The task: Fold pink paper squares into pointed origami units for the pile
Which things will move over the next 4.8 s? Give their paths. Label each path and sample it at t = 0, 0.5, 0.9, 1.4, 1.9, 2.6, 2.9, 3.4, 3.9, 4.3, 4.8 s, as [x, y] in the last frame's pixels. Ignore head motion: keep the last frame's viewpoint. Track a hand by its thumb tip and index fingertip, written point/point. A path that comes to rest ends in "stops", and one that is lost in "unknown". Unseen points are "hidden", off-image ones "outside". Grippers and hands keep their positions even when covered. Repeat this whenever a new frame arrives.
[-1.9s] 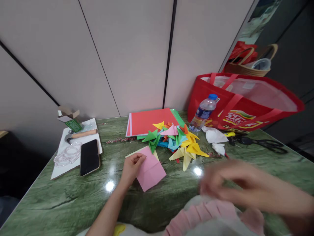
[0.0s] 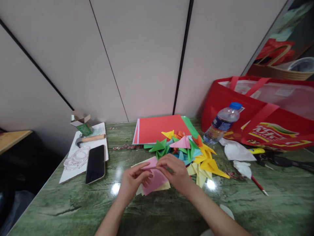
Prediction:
pink origami paper square: [153, 169] [151, 158] [152, 157] [154, 159] [155, 160] stops
right hand: [158, 167]/[158, 169] [155, 171]/[155, 173] [156, 166]/[159, 168] [155, 165]/[161, 169] [157, 164]/[161, 170] [156, 164]/[162, 170] [156, 163]/[162, 170] [156, 164]/[165, 170] [156, 166]/[165, 170] [156, 166]/[164, 170] [155, 169]/[162, 164]

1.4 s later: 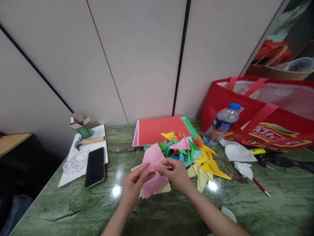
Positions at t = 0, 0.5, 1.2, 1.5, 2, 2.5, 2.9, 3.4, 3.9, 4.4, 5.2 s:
right hand: [155, 168]/[161, 172] [157, 166]/[161, 173] [156, 166]/[162, 172] [156, 166]/[162, 173] [156, 166]/[165, 172] [156, 169]/[165, 172] [156, 169]/[165, 172] [155, 172]/[162, 166] [155, 170]/[162, 170] [155, 169]/[163, 166] [156, 168]/[165, 166]

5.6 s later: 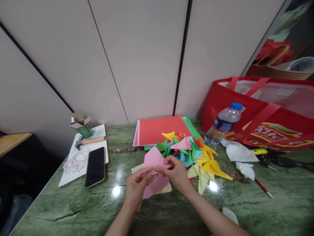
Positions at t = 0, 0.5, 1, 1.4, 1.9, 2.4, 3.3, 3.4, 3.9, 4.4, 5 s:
pink origami paper square: [155, 162] [156, 162] [153, 161] [150, 161] [158, 184] [157, 190] [153, 187] [153, 187] [150, 186] [147, 188] [148, 193]
left hand: [153, 174]/[153, 168] [154, 174]/[153, 169] [150, 173]/[148, 164] [145, 169]/[138, 154] [155, 188]/[154, 168] [153, 177]/[145, 160] [151, 172]/[148, 175] [150, 171]/[149, 175] [149, 170]/[151, 173] [147, 169]/[149, 176] [148, 170]/[144, 182]
right hand: [156, 167]/[165, 167] [156, 173]/[161, 156] [162, 170]/[163, 152] [163, 170]/[161, 152] [158, 167]/[158, 157] [153, 175]/[151, 174] [154, 172]/[154, 172] [155, 171]/[154, 172] [152, 175]/[146, 175] [151, 178]/[146, 174] [150, 182]/[146, 170]

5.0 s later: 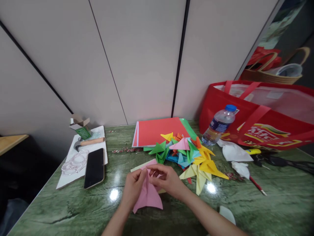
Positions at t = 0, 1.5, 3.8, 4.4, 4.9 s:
pink origami paper square: [148, 193] [148, 193] [150, 186] [149, 184] [149, 183]
left hand: [148, 170]/[144, 182] [149, 170]/[142, 185] [152, 174]/[152, 183] unknown

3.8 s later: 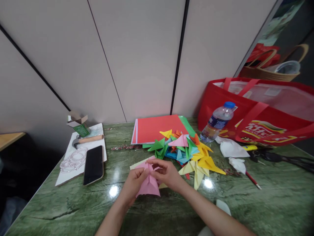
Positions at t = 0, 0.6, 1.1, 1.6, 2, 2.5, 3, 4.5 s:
right hand: [150, 173]/[147, 163] [150, 177]/[146, 164] [151, 173]/[144, 163] [150, 174]/[144, 162] [150, 173]/[144, 162] [150, 174]/[146, 164] [153, 168]/[152, 165] [152, 170]/[154, 169]

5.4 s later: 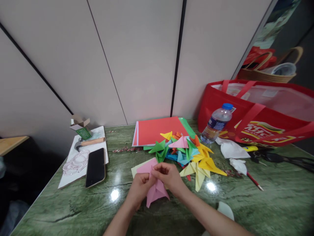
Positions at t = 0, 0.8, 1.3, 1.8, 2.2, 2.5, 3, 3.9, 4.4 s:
pink origami paper square: [156, 189] [156, 191] [156, 189] [146, 180] [146, 183] [148, 183] [149, 181] [148, 178] [152, 176]
left hand: [159, 176]/[154, 188] [153, 172]/[151, 180] [152, 170]/[150, 177] [135, 161]/[134, 166] [142, 164]/[140, 169] [145, 165]/[144, 170] [151, 170]/[146, 178] [148, 166]/[147, 176] [151, 169]/[149, 176]
right hand: [151, 172]/[153, 172] [149, 178]/[154, 171] [151, 176]/[154, 178] [156, 176]/[155, 181] [151, 176]/[152, 173] [150, 180]/[151, 176] [150, 176]/[152, 174] [150, 182]/[152, 169] [152, 173]/[154, 164]

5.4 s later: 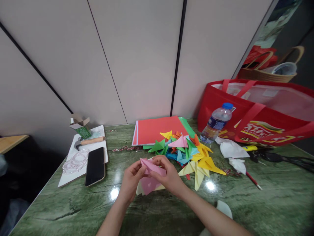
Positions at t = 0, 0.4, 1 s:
pink origami paper square: [153, 168] [150, 178] [153, 184]
left hand: [147, 166]/[150, 160] [148, 167]/[148, 161] [150, 170]/[149, 170]

